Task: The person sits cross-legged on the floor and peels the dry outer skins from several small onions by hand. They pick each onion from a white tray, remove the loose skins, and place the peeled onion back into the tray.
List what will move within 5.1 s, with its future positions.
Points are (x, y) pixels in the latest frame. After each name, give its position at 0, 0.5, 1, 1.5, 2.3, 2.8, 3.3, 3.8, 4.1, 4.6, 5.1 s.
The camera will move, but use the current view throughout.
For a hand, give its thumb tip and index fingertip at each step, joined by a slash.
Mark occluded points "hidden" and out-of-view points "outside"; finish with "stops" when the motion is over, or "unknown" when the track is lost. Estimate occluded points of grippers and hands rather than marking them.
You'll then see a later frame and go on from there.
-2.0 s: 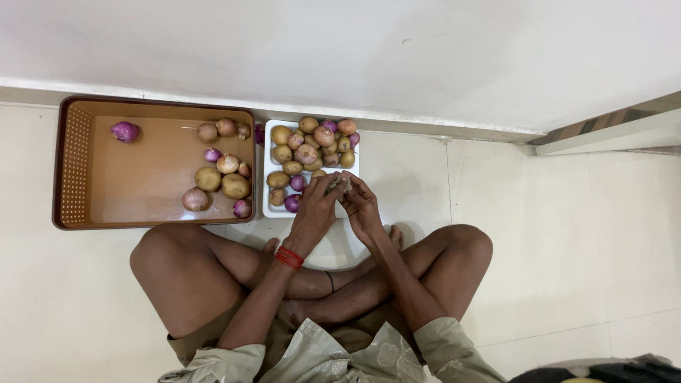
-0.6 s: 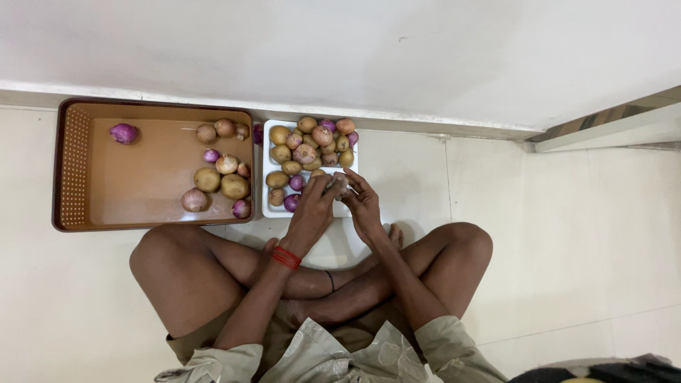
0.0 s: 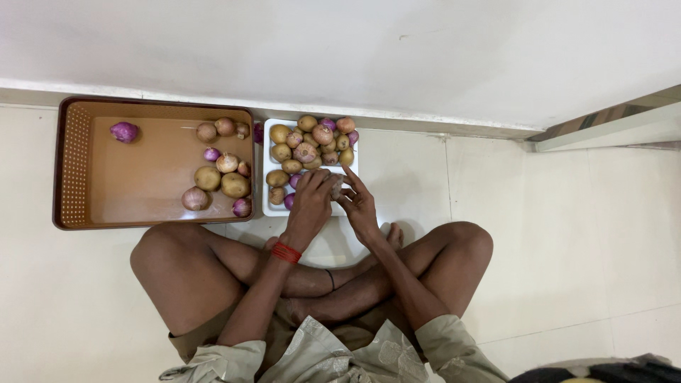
right hand: (336, 198)/(344, 167) (345, 183)/(336, 169) (337, 189)/(336, 171) (333, 197)/(337, 170) (351, 180)/(344, 166) (342, 186)/(343, 165) (341, 195)/(351, 164) (341, 195)/(348, 167) (342, 188)/(341, 169) (347, 185)/(342, 169) (340, 188)/(335, 174)

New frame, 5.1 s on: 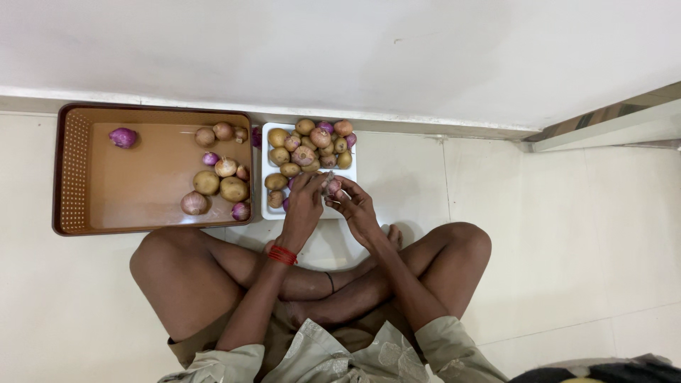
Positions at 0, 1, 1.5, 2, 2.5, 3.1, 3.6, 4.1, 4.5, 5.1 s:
left hand: (319, 191)/(327, 174) (324, 187)/(331, 175) (324, 187)/(333, 174) (329, 196)/(338, 182) (329, 206)/(343, 186) (328, 196)/(336, 183) (328, 192)/(335, 180) (328, 201)/(339, 184) (330, 209)/(342, 190) (327, 194)/(335, 179)

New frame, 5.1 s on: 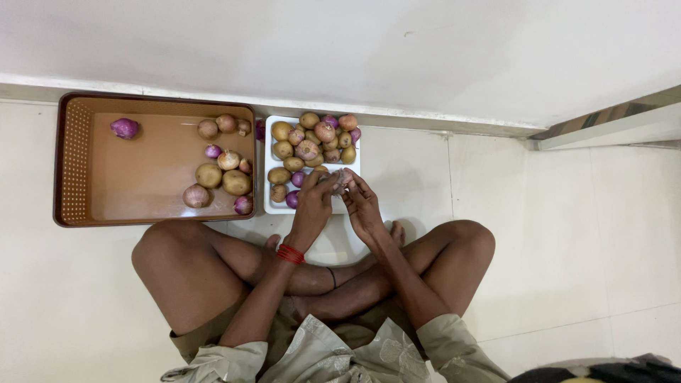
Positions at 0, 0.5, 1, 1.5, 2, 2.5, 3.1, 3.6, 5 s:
left hand: (330, 189)/(338, 175) (333, 201)/(351, 180) (335, 201)/(351, 180) (331, 201)/(344, 180) (331, 204)/(346, 181) (330, 197)/(346, 179) (326, 187)/(336, 169) (328, 188)/(337, 170) (320, 180)/(330, 181)
right hand: (351, 180)/(344, 168) (354, 185)/(344, 176) (354, 184)/(343, 175) (343, 188)/(344, 168) (344, 194)/(358, 162) (339, 197)/(348, 166) (350, 181)/(340, 172) (348, 179)/(336, 174) (338, 187)/(339, 170)

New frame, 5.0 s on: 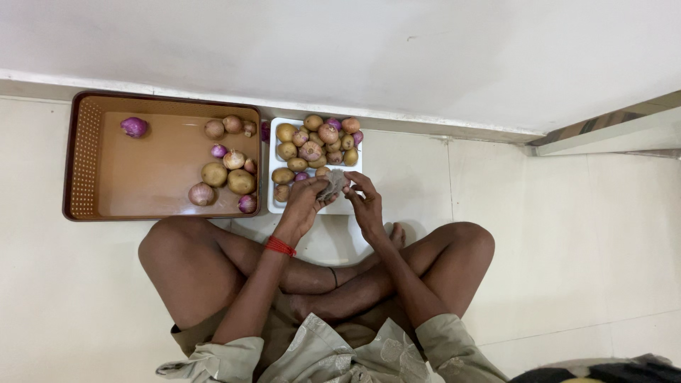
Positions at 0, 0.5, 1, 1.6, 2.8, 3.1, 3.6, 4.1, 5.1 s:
small pinkish-purple onion: (343, 184) (342, 181) (340, 167) (340, 160) stops
small grey cloth: (332, 185) (300, 175) (288, 177) (284, 175) (279, 170) (280, 171) (282, 174) (302, 163) (348, 171)
tan onion: (214, 129) (214, 129) (214, 129) (214, 129) (214, 129) (203, 124) (198, 117) (330, 160) (357, 176)
left hand: (325, 181)/(334, 182) (290, 168)/(298, 169) (284, 168)/(287, 172) (281, 167)/(285, 170) (285, 168)/(282, 156) (288, 168)/(282, 160) (286, 174)/(284, 163) (296, 163)/(296, 152) (346, 181)/(357, 164)
right hand: (342, 188)/(344, 173) (345, 183)/(344, 171) (336, 171)/(337, 157) (345, 172)/(346, 155) (211, 120)/(201, 110) (212, 129)/(188, 115) (198, 128)/(182, 96) (338, 168)/(331, 149) (366, 173)/(354, 167)

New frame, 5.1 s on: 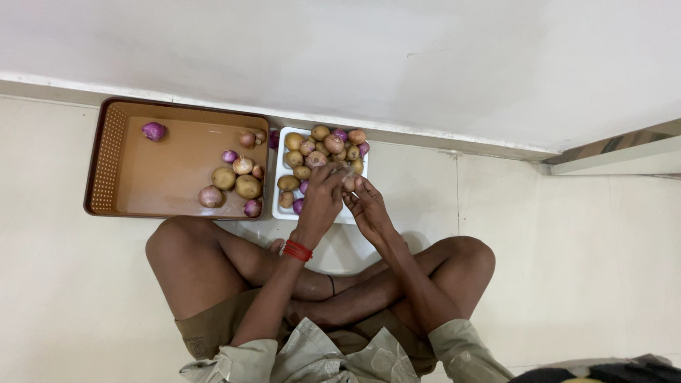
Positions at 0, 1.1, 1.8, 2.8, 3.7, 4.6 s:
small grey cloth: (339, 176) (350, 189) (333, 188) (339, 190) (347, 193) (354, 198)
tan onion: (352, 183) (358, 189) (348, 193) (347, 195) (358, 191) (361, 196)
left hand: (338, 185)/(348, 168) (341, 206)/(356, 190) (331, 188)/(337, 178) (334, 191)/(340, 180) (343, 206)/(356, 188) (344, 214)/(361, 193)
right hand: (358, 179)/(348, 173) (365, 181)/(353, 176) (356, 188)/(342, 187) (352, 194)/(345, 183) (363, 185)/(351, 180) (364, 188)/(354, 182)

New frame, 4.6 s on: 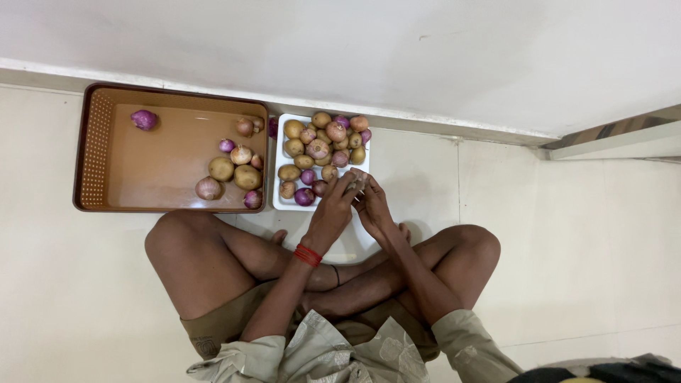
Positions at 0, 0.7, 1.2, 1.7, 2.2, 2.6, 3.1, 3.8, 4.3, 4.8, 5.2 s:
small grey cloth: (354, 185) (340, 180) (342, 180) (347, 178) (346, 180) (347, 178) (347, 181) (347, 183) (342, 183) stops
left hand: (343, 202)/(361, 181) (334, 182)/(342, 168) (336, 179)/(343, 168) (345, 187)/(355, 173) (339, 185)/(349, 170) (345, 190)/(354, 176) (343, 186)/(349, 173) (343, 184)/(350, 170) (337, 179)/(343, 170) stops
right hand: (364, 174)/(352, 168) (357, 178)/(346, 172) (361, 176)/(347, 169) (358, 176)/(347, 177) (359, 174)/(346, 174) (359, 177)/(349, 168) (360, 177)/(348, 170) (360, 177)/(345, 170) (357, 181)/(345, 172) (358, 180)/(347, 167) (352, 183)/(346, 168)

